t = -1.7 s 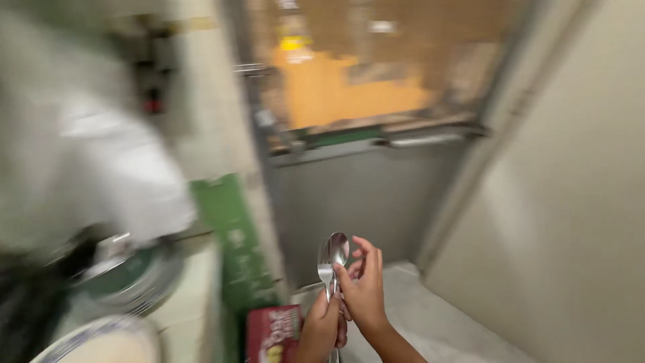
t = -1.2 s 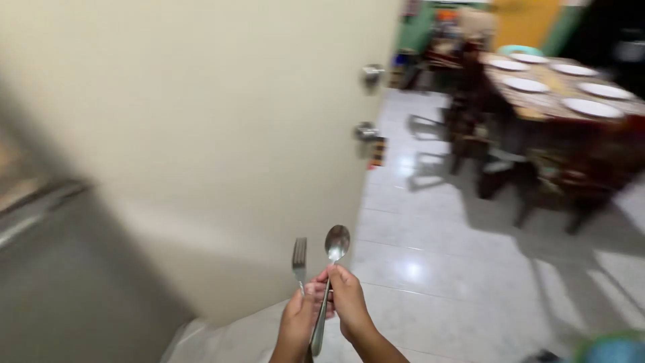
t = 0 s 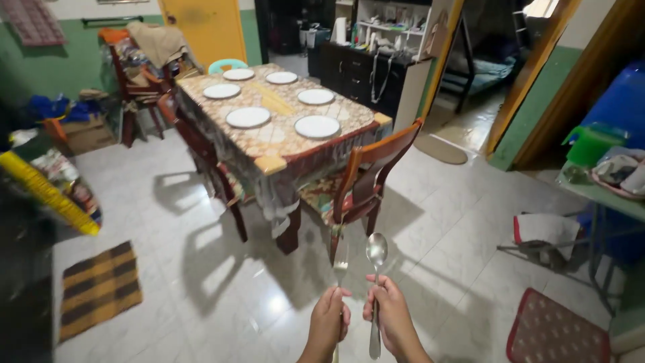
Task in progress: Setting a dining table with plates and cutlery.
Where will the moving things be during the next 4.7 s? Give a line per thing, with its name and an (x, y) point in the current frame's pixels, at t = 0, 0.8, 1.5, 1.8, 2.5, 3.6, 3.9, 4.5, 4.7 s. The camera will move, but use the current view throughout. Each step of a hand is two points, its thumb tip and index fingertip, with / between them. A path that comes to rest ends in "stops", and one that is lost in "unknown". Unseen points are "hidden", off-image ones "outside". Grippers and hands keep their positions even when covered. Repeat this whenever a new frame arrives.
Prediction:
metal fork: (339, 290) (467, 125) (452, 84) (434, 78) (361, 59) (276, 44) (258, 43) (232, 48) (235, 53)
metal spoon: (376, 292) (498, 148) (479, 96) (456, 82) (369, 59) (278, 43) (260, 42) (225, 49) (227, 55)
left hand: (337, 291)/(349, 295) (467, 135)/(471, 139) (449, 91)/(454, 93) (431, 85)/(433, 86) (359, 63)/(360, 64) (276, 46)/(275, 48) (258, 44)/(258, 46) (232, 50)/(231, 51) (234, 55)/(233, 57)
right hand: (375, 286)/(368, 277) (499, 145)/(492, 145) (480, 95)/(474, 96) (457, 79)/(453, 81) (369, 57)/(368, 60) (279, 41)/(278, 43) (260, 40)/(260, 43) (226, 47)/(226, 49) (228, 53)/(229, 55)

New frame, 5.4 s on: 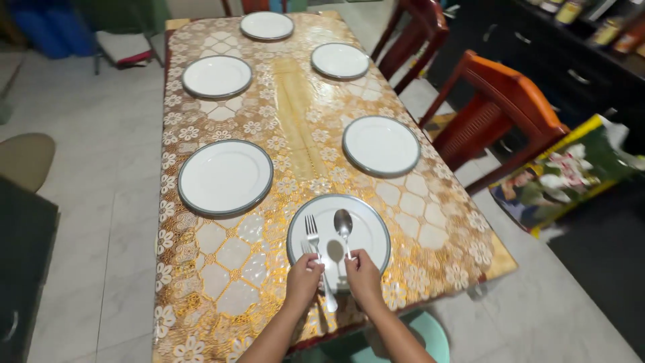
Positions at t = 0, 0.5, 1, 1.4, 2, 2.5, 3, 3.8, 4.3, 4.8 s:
metal fork: (321, 261) (320, 254) (322, 257) (321, 248) (321, 248) hidden hidden hidden hidden hidden
metal spoon: (349, 253) (334, 251) (334, 253) (335, 241) (335, 241) hidden hidden hidden hidden hidden
left hand: (324, 260)/(322, 254) (324, 258)/(318, 254) (325, 263)/(315, 255) (281, 265)/(277, 257) outside outside outside outside outside outside
right hand: (347, 258)/(351, 256) (336, 255)/(340, 253) (335, 260)/(341, 253) (333, 238)/(335, 233) (93, 286)/(94, 280) (7, 229)/(11, 224) (18, 97)/(20, 95) outside outside outside

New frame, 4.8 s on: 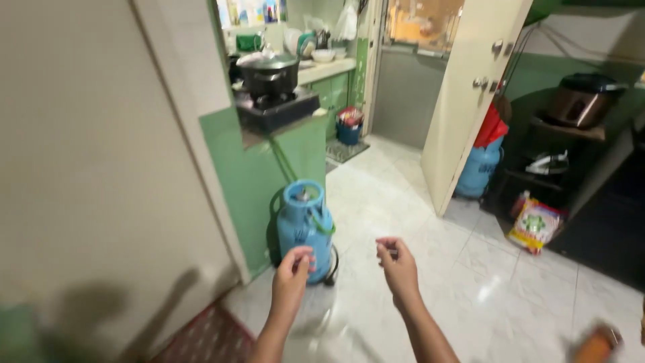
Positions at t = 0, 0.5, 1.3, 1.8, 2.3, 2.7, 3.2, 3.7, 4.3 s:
metal spoon: hidden hidden hidden hidden hidden hidden hidden (322, 44) (324, 27)
left hand: (306, 257)/(311, 251) (337, 164)/(339, 163) (346, 91)/(347, 90) (333, 73)/(334, 73) (324, 71)/(324, 71) (318, 59)/(318, 59) (313, 57)/(314, 57) (315, 53)/(315, 53) (314, 44)/(315, 44)
right hand: (379, 247)/(377, 244) (390, 155)/(388, 155) (372, 86)/(371, 86) (357, 73)/(356, 72) (344, 69)/(343, 69) (331, 58)/(330, 58) (326, 41)/(326, 41) (323, 43)/(324, 42) (327, 20)/(327, 19)

